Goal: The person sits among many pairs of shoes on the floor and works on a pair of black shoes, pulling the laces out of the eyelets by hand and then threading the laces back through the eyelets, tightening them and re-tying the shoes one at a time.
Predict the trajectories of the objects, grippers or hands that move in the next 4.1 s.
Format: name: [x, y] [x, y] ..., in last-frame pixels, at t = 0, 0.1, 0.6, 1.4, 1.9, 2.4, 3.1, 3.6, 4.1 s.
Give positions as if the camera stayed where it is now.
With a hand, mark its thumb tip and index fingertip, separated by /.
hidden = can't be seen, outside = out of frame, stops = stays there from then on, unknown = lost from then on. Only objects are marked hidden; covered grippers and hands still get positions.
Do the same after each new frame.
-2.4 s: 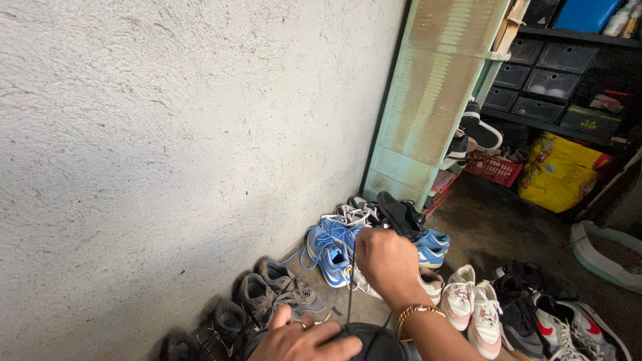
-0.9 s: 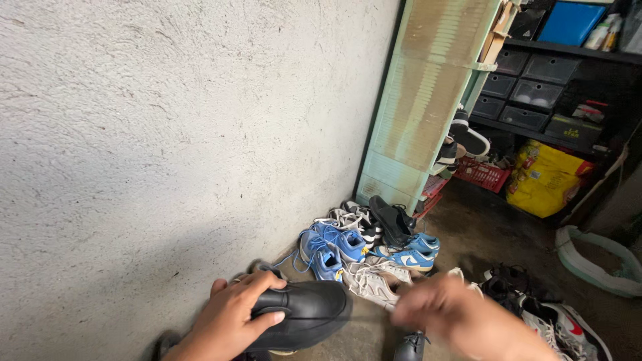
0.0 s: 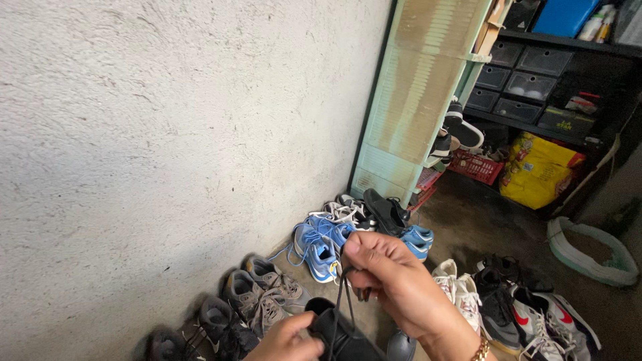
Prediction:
black leather shoe: [339, 338] [329, 339] [279, 311] [262, 290] [274, 291] [304, 307] [298, 312] [296, 308] [291, 314]
black shoelace: [342, 296] [343, 293] [350, 264] [354, 263] [363, 271] [315, 281] [309, 283] [303, 278] hidden
left hand: [316, 345]/[319, 329] [312, 327]/[316, 332] [276, 276]/[269, 279] [252, 269]/[243, 250] [261, 277]/[258, 267] [295, 293]/[291, 279] [294, 288]/[289, 280] [293, 283]/[287, 275] [290, 286]/[287, 275]
right hand: [352, 243]/[356, 265] [358, 242]/[358, 261] [406, 249]/[416, 264] [433, 274]/[432, 283] [472, 244]/[468, 253] [321, 278]/[314, 278] [311, 282]/[307, 276] [311, 287]/[302, 277] [295, 289]/[298, 279]

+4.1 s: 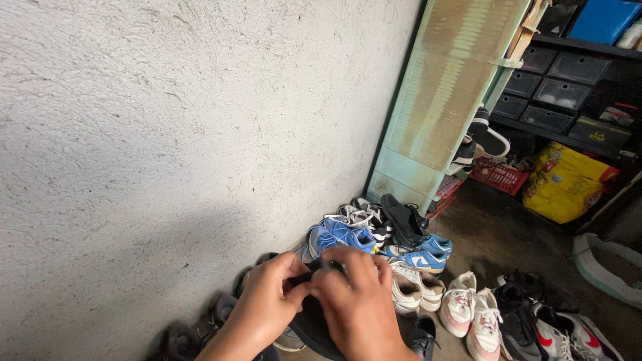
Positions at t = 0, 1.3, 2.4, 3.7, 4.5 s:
black leather shoe: [311, 316] [322, 297] [270, 275] [347, 284] [360, 317]
black shoelace: hidden [312, 306] [354, 287] hidden hidden
left hand: [311, 287]/[308, 276] [307, 286]/[299, 273] [262, 271]/[251, 255] [352, 330]/[341, 306] [347, 347]/[332, 325]
right hand: [319, 291]/[324, 282] [331, 339]/[331, 312] [470, 308]/[460, 311] [383, 344]/[369, 275] [383, 318]/[385, 266]

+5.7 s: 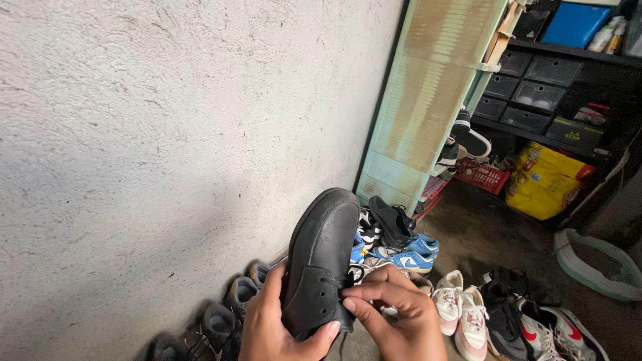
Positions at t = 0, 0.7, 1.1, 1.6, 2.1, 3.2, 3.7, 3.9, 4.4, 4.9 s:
black leather shoe: [321, 263] [327, 254] [320, 247] [320, 245] [318, 246] [319, 248] [325, 246] [325, 253] [319, 253] [320, 257]
black shoelace: [339, 287] [347, 280] [348, 271] [357, 289] [353, 275] [349, 299] [356, 284] [359, 280] [347, 305] [345, 313]
left hand: [327, 321]/[301, 255] [333, 311]/[290, 240] [334, 318]/[324, 246] [331, 309]/[330, 236] [333, 312]/[324, 243] [338, 301]/[327, 243] [348, 308]/[336, 244] [347, 320]/[339, 243] [339, 315]/[338, 246] [336, 316]/[337, 247]
right hand: [347, 306]/[346, 293] [346, 306]/[351, 294] [345, 298]/[346, 282] [367, 287]/[367, 277] [348, 291]/[346, 275] [348, 284]/[343, 273] [348, 283]/[344, 270] [346, 282]/[344, 274] [345, 286]/[343, 277] [346, 291]/[345, 282]

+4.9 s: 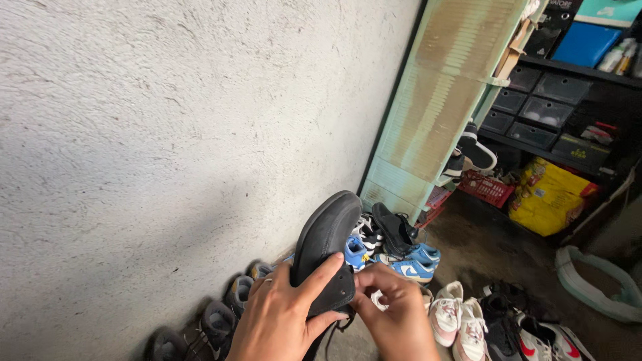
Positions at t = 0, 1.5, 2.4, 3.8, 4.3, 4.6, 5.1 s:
black leather shoe: [326, 259] [322, 253] [323, 256] [326, 256] [332, 270] [325, 284] [310, 300]
black shoelace: [348, 316] [355, 279] [354, 297] [358, 307] [354, 310] [339, 305] [391, 302]
left hand: [339, 318]/[343, 250] [337, 308]/[341, 240] [326, 308]/[344, 241] [344, 303]/[340, 243] [318, 314]/[325, 237] [306, 317]/[296, 238] [275, 326]/[280, 268]
right hand: [350, 294]/[349, 285] [342, 287]/[346, 276] [340, 294]/[345, 285] [346, 279]/[348, 271] [353, 292]/[348, 262] [343, 300]/[336, 284] [548, 238]/[535, 262]

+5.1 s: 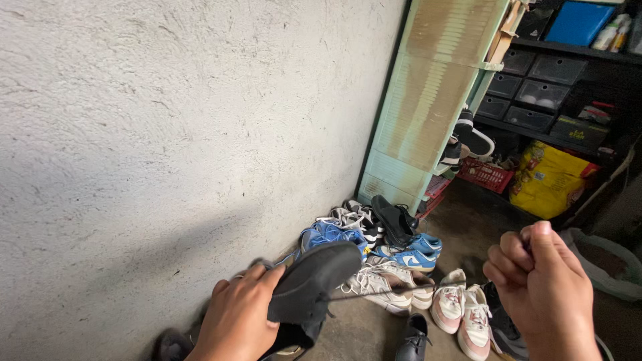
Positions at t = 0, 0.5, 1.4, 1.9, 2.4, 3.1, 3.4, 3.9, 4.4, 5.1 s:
black leather shoe: [306, 293] [302, 314] [315, 330] [314, 333] [324, 319] [337, 317] [323, 294] [333, 312] [345, 318] [338, 272]
black shoelace: [386, 292] [335, 309] [338, 321] [343, 319] [358, 317] [384, 265] [372, 331] [382, 264] [402, 281] [327, 270]
left hand: [272, 320]/[276, 262] [291, 316]/[299, 291] [285, 300]/[315, 288] [290, 290]/[292, 270] [328, 286]/[308, 302] [322, 272]/[327, 279] [316, 275]/[316, 285] [309, 268]/[309, 278] [309, 265]/[328, 274] [309, 261]/[317, 253]
right hand: [541, 223]/[528, 248] [336, 315]/[344, 295] [349, 303]/[344, 322] [350, 288]/[356, 285] [365, 264]/[367, 272] [405, 231]/[404, 268] [374, 299]/[378, 338] [417, 239]/[396, 255] [412, 232]/[401, 251] [317, 305]/[347, 301]

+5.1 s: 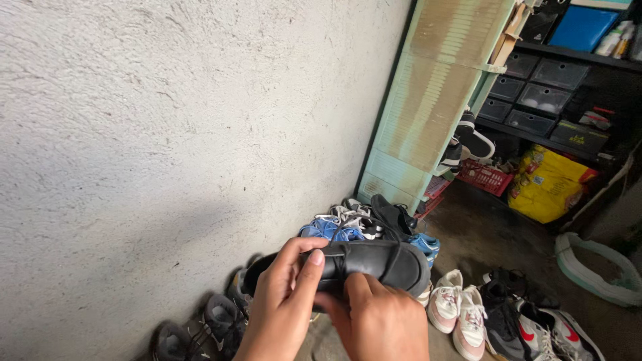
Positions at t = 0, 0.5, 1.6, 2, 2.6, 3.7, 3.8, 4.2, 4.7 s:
black leather shoe: [346, 271] [341, 281] [336, 305] [335, 316] [342, 316] [330, 318] [331, 316] [330, 319] [328, 321]
black shoelace: [334, 269] [322, 284] [404, 273] [396, 305] [355, 291] [352, 287] [357, 282] [353, 276] [350, 271]
left hand: [317, 259]/[325, 251] [303, 265]/[302, 247] [326, 299]/[332, 277] [318, 297]/[332, 285] [326, 291]/[327, 267] [315, 283]/[313, 276] [315, 280]/[311, 271] [320, 281]/[320, 272] [322, 282]/[319, 276]
right hand: [325, 303]/[354, 300] [311, 337]/[326, 336] [476, 234]/[471, 256] [474, 238]/[446, 230] [373, 290]/[373, 285] [359, 284]/[352, 266] [369, 278]/[354, 252] [350, 290]/[357, 280] [351, 291]/[356, 280]

